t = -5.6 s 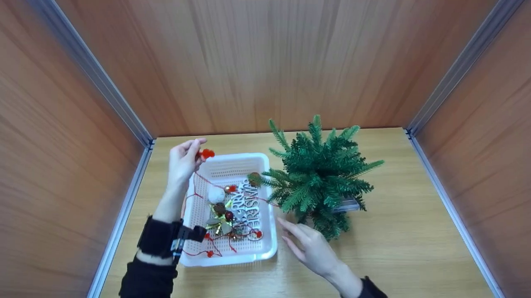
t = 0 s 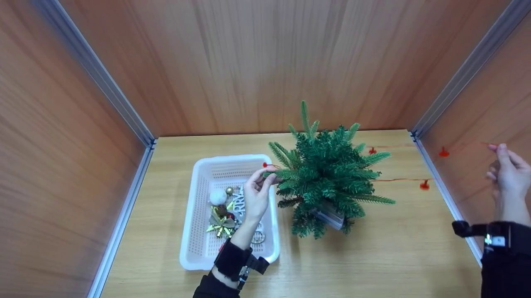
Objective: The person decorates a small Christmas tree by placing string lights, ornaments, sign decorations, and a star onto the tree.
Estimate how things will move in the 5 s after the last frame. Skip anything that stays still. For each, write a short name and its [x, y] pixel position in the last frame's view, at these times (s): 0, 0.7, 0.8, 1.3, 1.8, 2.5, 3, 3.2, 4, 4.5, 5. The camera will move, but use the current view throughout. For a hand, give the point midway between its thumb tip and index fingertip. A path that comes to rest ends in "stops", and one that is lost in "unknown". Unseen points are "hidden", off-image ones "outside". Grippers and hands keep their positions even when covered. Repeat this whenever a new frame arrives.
red pom-pom string garland: hidden [434, 201] [436, 207] [426, 210] [398, 222] [360, 226] [352, 225] [341, 245] [265, 253] [251, 207] [253, 181]

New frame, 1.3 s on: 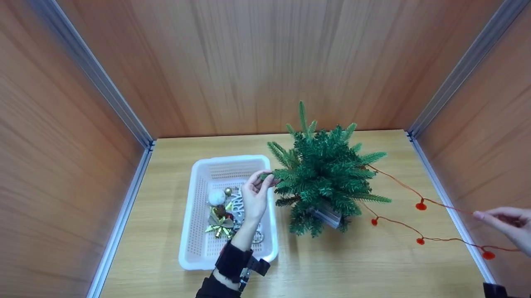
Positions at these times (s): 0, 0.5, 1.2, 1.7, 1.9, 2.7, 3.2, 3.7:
red pom-pom string garland: [421, 207] [394, 218] [357, 223] [348, 222] [338, 242] [263, 250] [249, 206] [251, 180]
left hand: [268, 174] [268, 176] [260, 183] [331, 276] [321, 292] [193, 252] [170, 181] [189, 136]
right hand: [473, 217] [429, 245] [338, 237] [331, 224] [333, 224] [325, 230] [308, 220] [313, 210]

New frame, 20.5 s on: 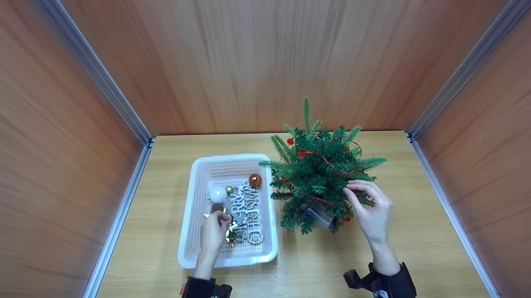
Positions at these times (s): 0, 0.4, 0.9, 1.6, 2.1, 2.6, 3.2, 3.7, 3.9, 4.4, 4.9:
gold ribbon bow: [229, 222] [252, 213] [290, 230] [308, 227] [305, 184] [314, 171] [316, 175] stops
left hand: [224, 221] [244, 220] [275, 237] [290, 228] [281, 186] [294, 168] [297, 175] stops
right hand: [343, 189] [335, 195] [299, 230] [324, 224] [351, 192] [346, 188] [346, 192] [346, 189] stops

